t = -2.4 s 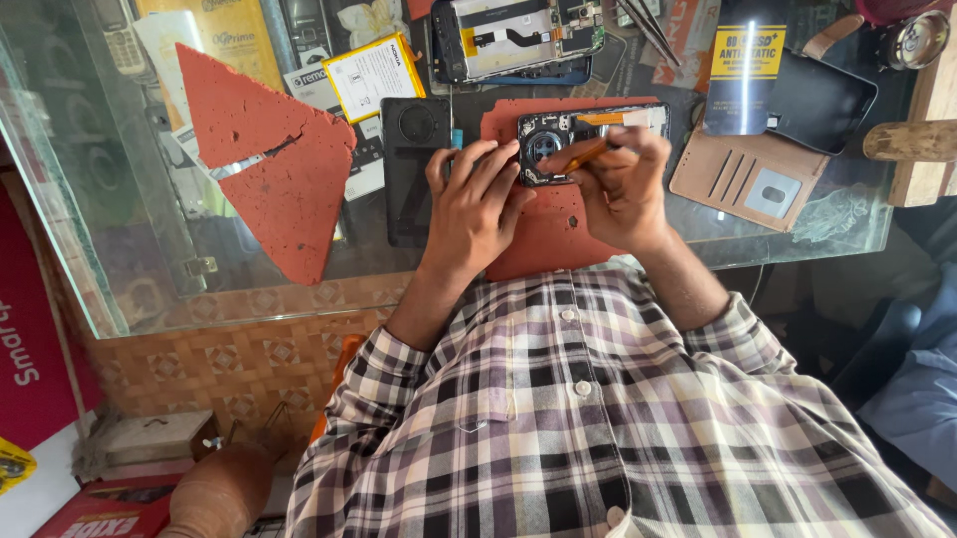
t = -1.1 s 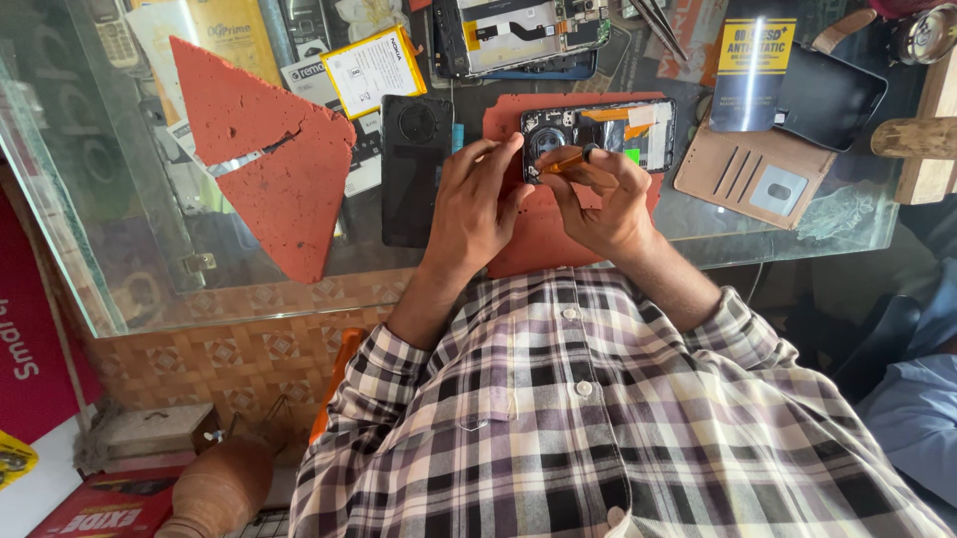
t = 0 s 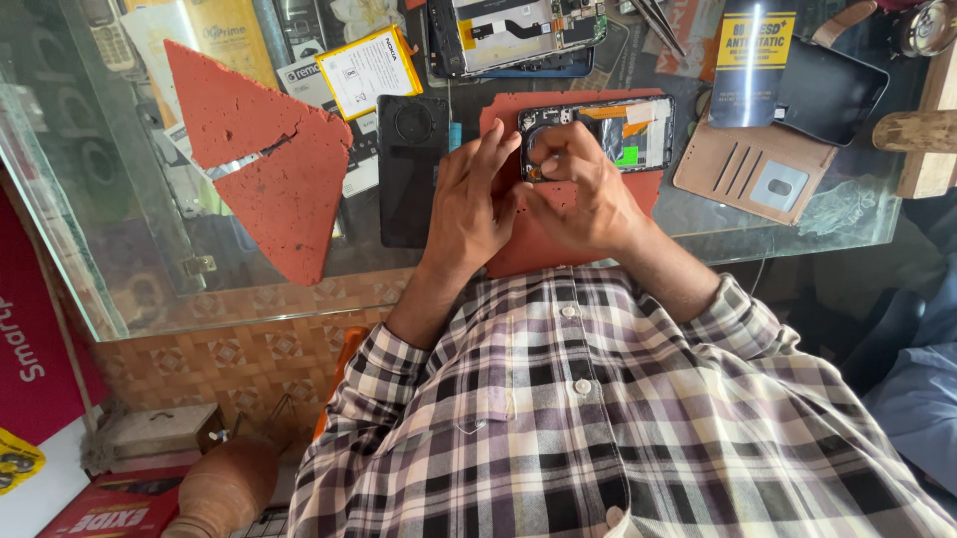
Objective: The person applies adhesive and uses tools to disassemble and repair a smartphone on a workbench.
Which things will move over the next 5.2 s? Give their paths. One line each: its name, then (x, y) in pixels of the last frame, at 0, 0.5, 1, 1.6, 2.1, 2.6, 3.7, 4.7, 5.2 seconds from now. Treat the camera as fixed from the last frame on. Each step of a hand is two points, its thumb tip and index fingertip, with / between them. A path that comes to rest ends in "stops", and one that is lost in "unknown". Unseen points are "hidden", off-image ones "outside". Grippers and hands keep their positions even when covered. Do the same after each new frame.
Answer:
orange precision screwdriver: (544, 169) (536, 175) (535, 174) (528, 174) hidden hidden (542, 189) (526, 225) (526, 225)
left hand: (527, 184)/(506, 130) (527, 182)/(501, 126) (527, 181)/(500, 122) (477, 160)/(478, 138) (510, 176)/(510, 135) (512, 175)/(510, 134) (521, 187)/(524, 176) (522, 179)/(523, 165) (524, 179)/(524, 163)
right hand: (528, 184)/(548, 162) (550, 183)/(546, 167) (530, 174)/(533, 149) (530, 175)/(535, 146) (525, 180)/(544, 145) (531, 178)/(532, 159) (549, 191)/(555, 172) (563, 224)/(534, 209) (562, 227)/(532, 206)

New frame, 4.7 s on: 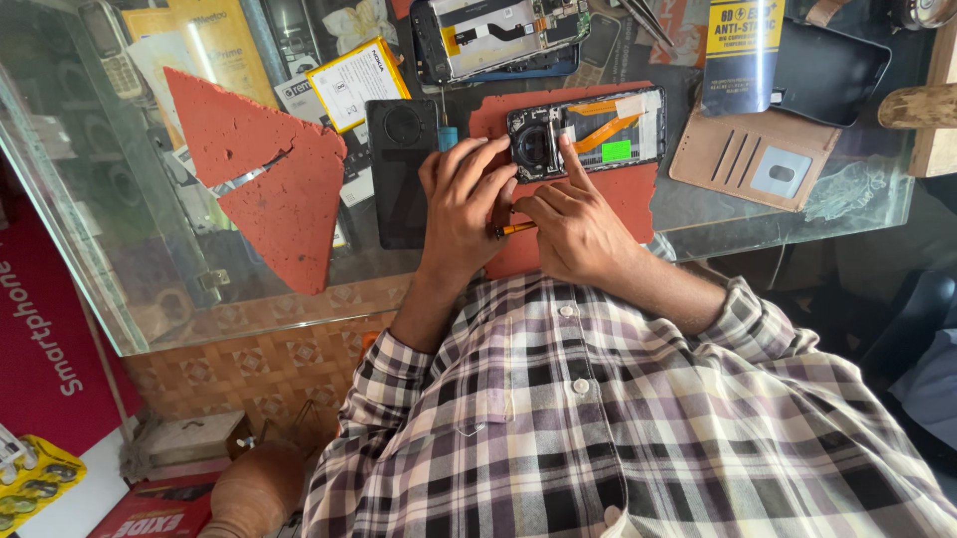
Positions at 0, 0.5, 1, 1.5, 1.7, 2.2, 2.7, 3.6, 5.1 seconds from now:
opened smartphone with exposed internals and green sticker: (586, 133) (585, 133) (582, 134) (577, 138) (582, 142) (561, 166) (565, 168) (565, 172) hidden
orange precision screwdriver: (517, 229) (518, 228) (546, 196) (575, 163) (643, 131) (621, 193) (607, 196) stops
left hand: (510, 183)/(511, 169) (512, 183)/(511, 167) (513, 180)/(508, 166) (541, 184)/(514, 113) (526, 177)/(520, 114) (534, 184)/(525, 138) (535, 169)/(544, 131) (544, 157)/(573, 123) unknown
right hand: (554, 225)/(524, 212) (554, 228)/(523, 209) (588, 175)/(573, 151) (580, 155)/(592, 113) (655, 132)/(643, 98) (615, 185)/(618, 157) (605, 192)/(613, 147) (597, 196)/(616, 173) (593, 198)/(615, 179)

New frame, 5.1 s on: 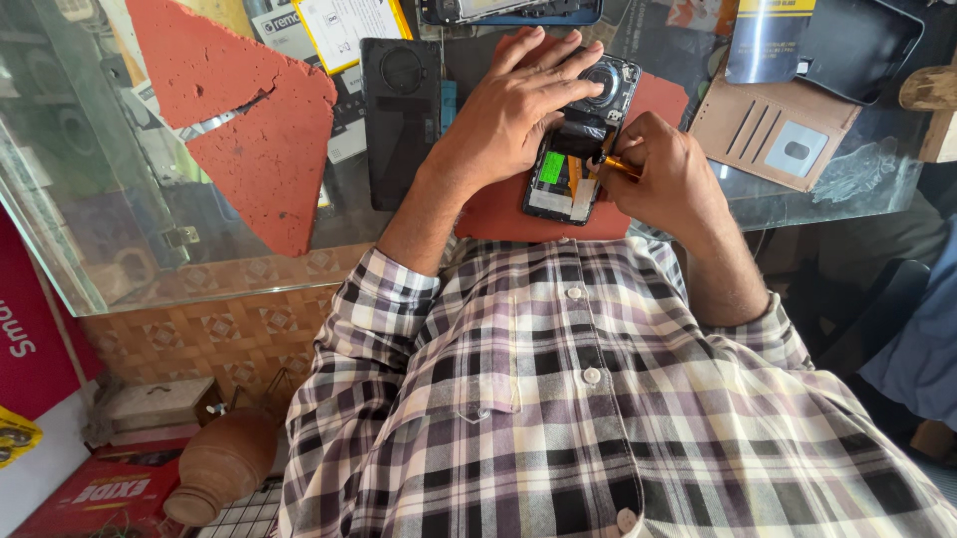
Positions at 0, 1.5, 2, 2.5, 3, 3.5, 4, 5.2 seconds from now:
opened smartphone with exposed internals and green sticker: hidden (567, 140) (569, 130) (610, 108) (618, 97) stops
orange precision screwdriver: (622, 166) (606, 143) (584, 147) (591, 131) (598, 116) (590, 119) (591, 122) (594, 113)
right hand: (605, 169)/(630, 149) (578, 165)/(613, 123) (545, 208)/(612, 95) (666, 145)/(607, 71) (581, 124)/(611, 115) (592, 126)/(610, 113) (596, 129)/(611, 114) (592, 120)/(607, 110)

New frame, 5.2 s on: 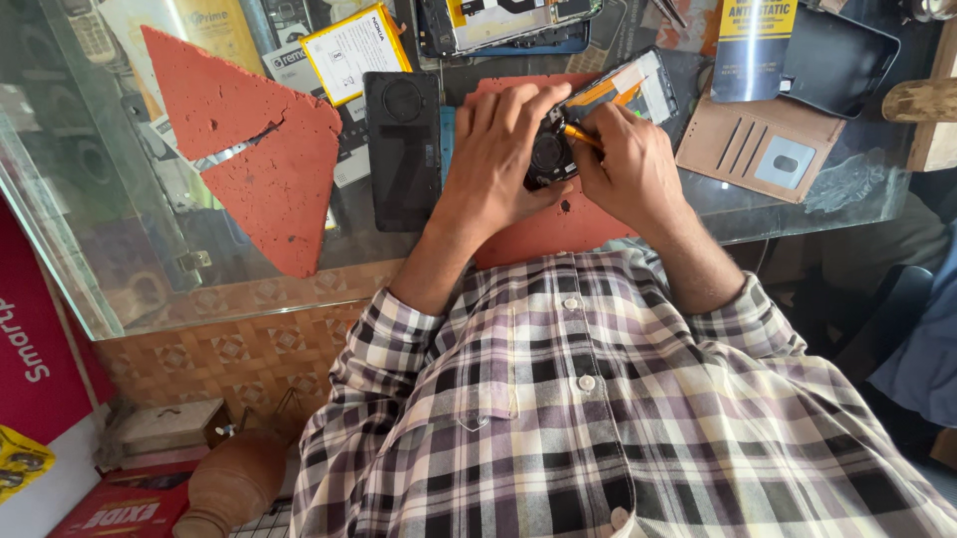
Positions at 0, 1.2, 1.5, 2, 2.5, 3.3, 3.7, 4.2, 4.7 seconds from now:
opened smartphone with exposed internals and green sticker: (601, 117) (588, 135) (591, 134) (595, 133) (592, 129) (591, 135) (591, 138) (596, 136) (597, 131)
orange precision screwdriver: (582, 136) (582, 101) (574, 102) (552, 111) (553, 101) (569, 96) (629, 76) (637, 72) (612, 120)
left hand: (562, 191)/(555, 87) (558, 196)/(498, 109) (558, 200)/(501, 112) (561, 201)/(498, 110) (560, 198)/(499, 111) (510, 141)/(508, 121) (528, 120)/(530, 111) (525, 108)/(519, 96) (531, 129)/(519, 121)
right hand: (580, 142)/(594, 132) (559, 109)/(611, 83) (556, 111)/(597, 86) (550, 121)/(559, 104) (530, 101)/(565, 64) (566, 104)/(589, 72) (615, 88)/(680, 43) (621, 88)/(690, 41) (595, 137)/(657, 88)

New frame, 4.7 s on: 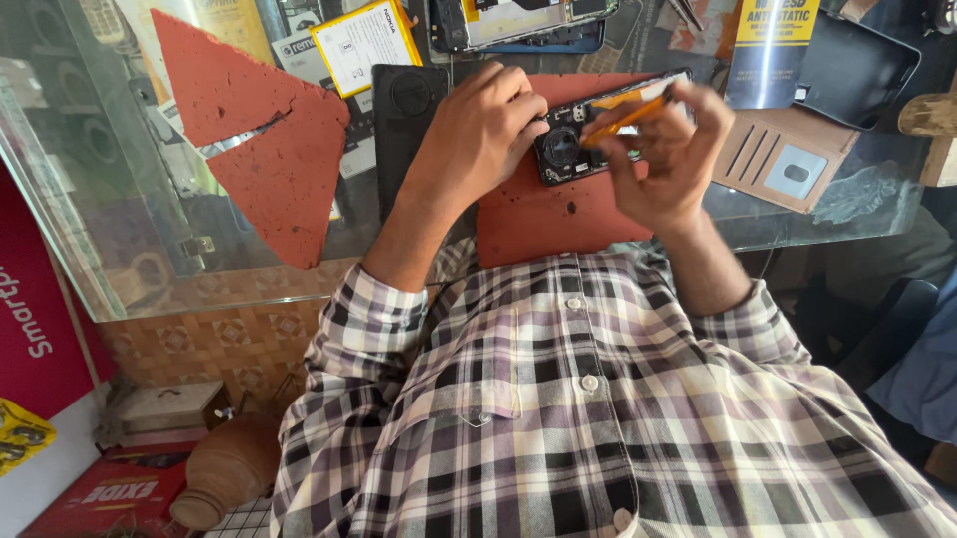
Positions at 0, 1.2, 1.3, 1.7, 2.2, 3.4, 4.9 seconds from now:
orange precision screwdriver: (628, 118) (571, 164) (612, 133) (629, 113) (626, 113) (622, 112) (736, 81)
left hand: (544, 124)/(532, 116) (551, 193)/(537, 183) (545, 194)/(541, 182) (541, 191)/(535, 183) (528, 181)/(525, 180) (525, 178)/(526, 173) (575, 196)/(543, 117)
right hand: (609, 135)/(677, 86) (569, 175)/(611, 147) (598, 151)/(659, 106) (606, 133)/(681, 83) (604, 133)/(680, 83) (599, 136)/(675, 83) (727, 107)/(753, 48)

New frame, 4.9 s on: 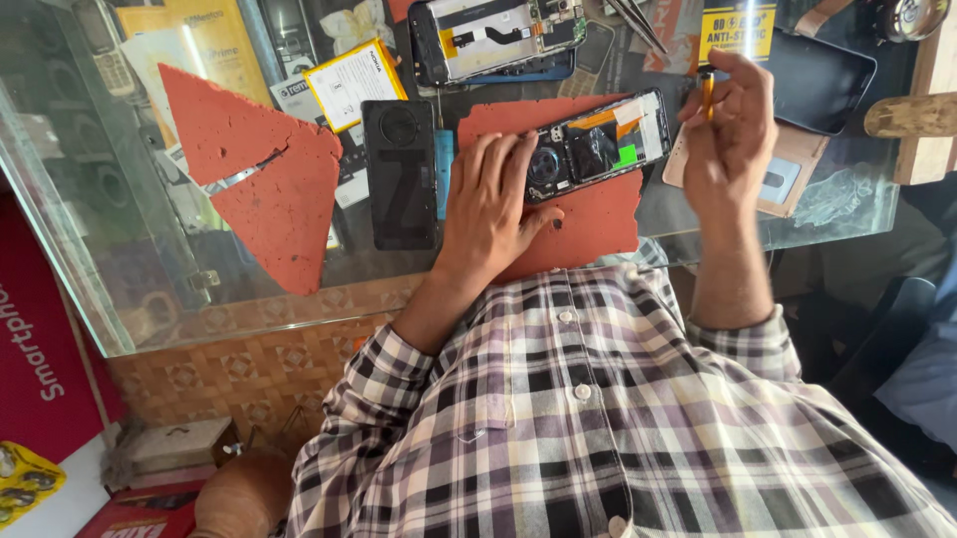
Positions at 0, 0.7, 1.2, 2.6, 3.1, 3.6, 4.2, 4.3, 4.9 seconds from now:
opened smartphone with exposed internals and green sticker: (592, 146) (585, 163) (561, 201) (512, 195) (564, 169) (564, 171) (576, 147) (583, 152) (574, 156)
orange precision screwdriver: (707, 97) (759, 130) (710, 132) stops
left hand: (565, 212)/(529, 140) (555, 222)/(535, 149) (533, 259)/(493, 198) (409, 216)/(399, 148) (515, 213)/(483, 141) (531, 216)/(493, 146) (548, 202)/(499, 126) (549, 203)/(507, 130) (537, 211)/(522, 132)
right hand: (704, 121)/(721, 66) (748, 111)/(752, 89) (603, 209)/(577, 163) (565, 193)/(544, 183) (624, 206)/(589, 167) (522, 206)/(565, 170) (544, 160)/(565, 162) (550, 163)/(573, 171) (547, 167)/(568, 177)

